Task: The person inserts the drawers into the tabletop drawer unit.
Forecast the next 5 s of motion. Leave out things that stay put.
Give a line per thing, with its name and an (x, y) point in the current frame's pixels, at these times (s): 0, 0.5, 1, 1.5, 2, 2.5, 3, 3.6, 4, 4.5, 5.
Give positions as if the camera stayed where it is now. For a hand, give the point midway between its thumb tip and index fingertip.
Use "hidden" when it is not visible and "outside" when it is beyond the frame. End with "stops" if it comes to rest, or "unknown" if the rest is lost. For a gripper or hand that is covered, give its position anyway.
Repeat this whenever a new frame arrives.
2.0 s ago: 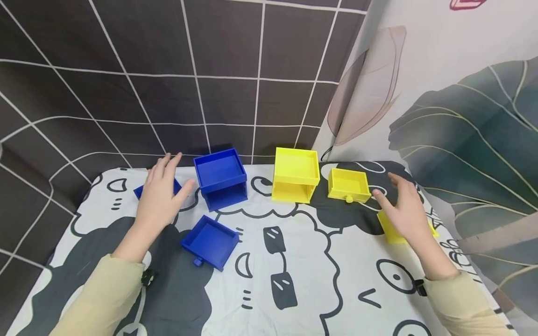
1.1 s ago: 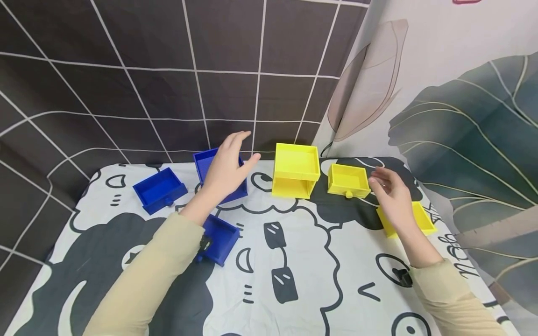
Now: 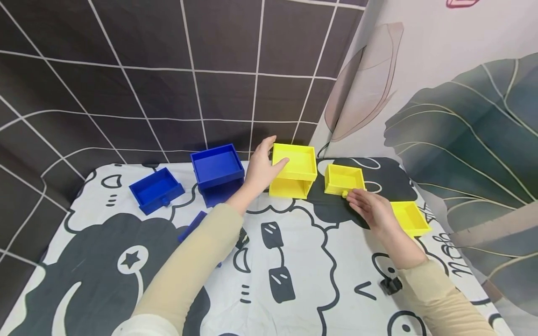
yellow plastic drawer with knob: (345, 180) (345, 180) (345, 180) (345, 180) (345, 181) (345, 183) (344, 190) (330, 202) (316, 206) (297, 205) (297, 197)
right hand: (359, 189) (355, 199) (354, 195) (351, 192) (350, 192) (351, 193) (352, 203) (339, 218) (325, 222) (306, 221) (305, 214)

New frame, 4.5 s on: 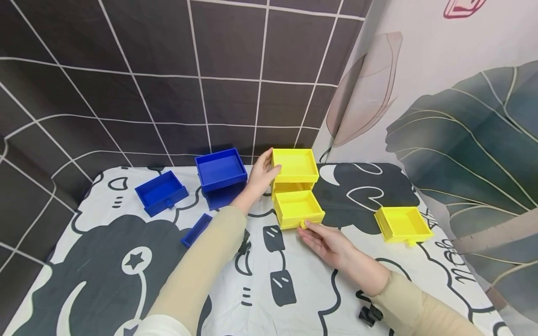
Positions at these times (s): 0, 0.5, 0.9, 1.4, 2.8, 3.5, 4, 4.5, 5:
yellow plastic drawer with knob: (298, 208) (298, 200) (298, 198) (297, 196) (295, 185) stops
right hand: (308, 224) (306, 217) (305, 215) (302, 211) (298, 188) (310, 206) (330, 220) (355, 228) (382, 235)

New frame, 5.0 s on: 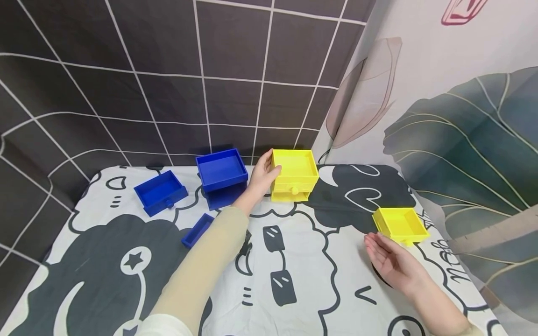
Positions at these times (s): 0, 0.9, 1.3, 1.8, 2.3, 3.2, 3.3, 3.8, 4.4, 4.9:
yellow plastic drawer with knob: (401, 225) (401, 225) (401, 225) (401, 225) (401, 225) (401, 223) (401, 223) (401, 222) (400, 220) (393, 217)
right hand: (381, 235) (413, 253) (423, 260) (425, 255) (420, 245) (415, 237) (414, 237) (412, 236) (409, 235) (400, 233)

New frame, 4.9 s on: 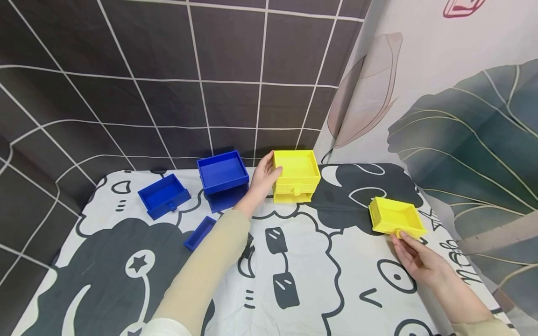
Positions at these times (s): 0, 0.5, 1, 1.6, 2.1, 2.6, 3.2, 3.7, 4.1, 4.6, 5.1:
yellow plastic drawer with knob: (397, 217) (381, 218) (364, 219) (343, 223) (323, 223) (304, 218) (297, 211) stops
right hand: (405, 233) (388, 235) (371, 238) (351, 242) (332, 241) (311, 235) (304, 228) (301, 227) stops

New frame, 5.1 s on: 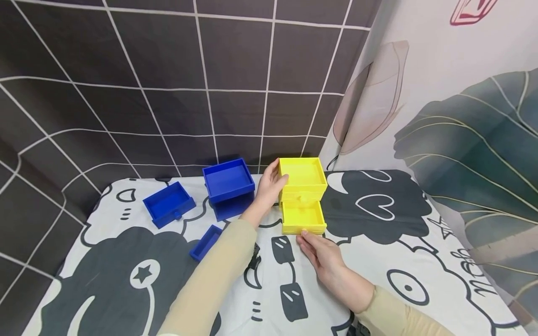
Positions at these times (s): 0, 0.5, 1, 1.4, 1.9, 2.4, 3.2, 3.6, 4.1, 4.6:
yellow plastic drawer with knob: (303, 217) (303, 216) (303, 215) (302, 213) (304, 212) (302, 209) (300, 205) stops
left hand: (286, 166) (286, 166) (286, 166) (286, 166) (286, 166) (286, 166) (286, 166) (286, 166) (286, 174) (279, 178)
right hand: (305, 234) (305, 233) (305, 234) (304, 230) (309, 225) (306, 217) (303, 206) (302, 208) (304, 212) (303, 200)

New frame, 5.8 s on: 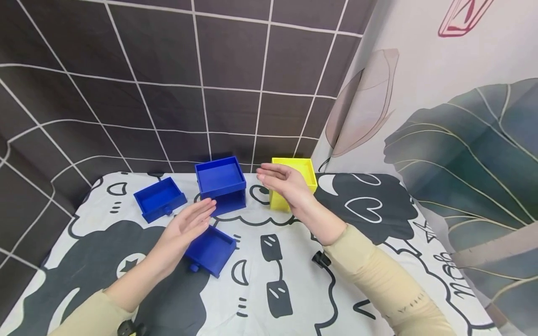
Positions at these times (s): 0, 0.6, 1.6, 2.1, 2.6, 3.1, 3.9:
blue plastic drawer with knob: (211, 249) (211, 249) (211, 249) (211, 249) (209, 238) (210, 239) (211, 225)
left hand: (213, 211) (192, 239) (178, 270) (195, 272) (202, 273) (206, 272) (211, 254)
right hand: (263, 171) (246, 162) (235, 161) (233, 160) (238, 162) (243, 162) (246, 163)

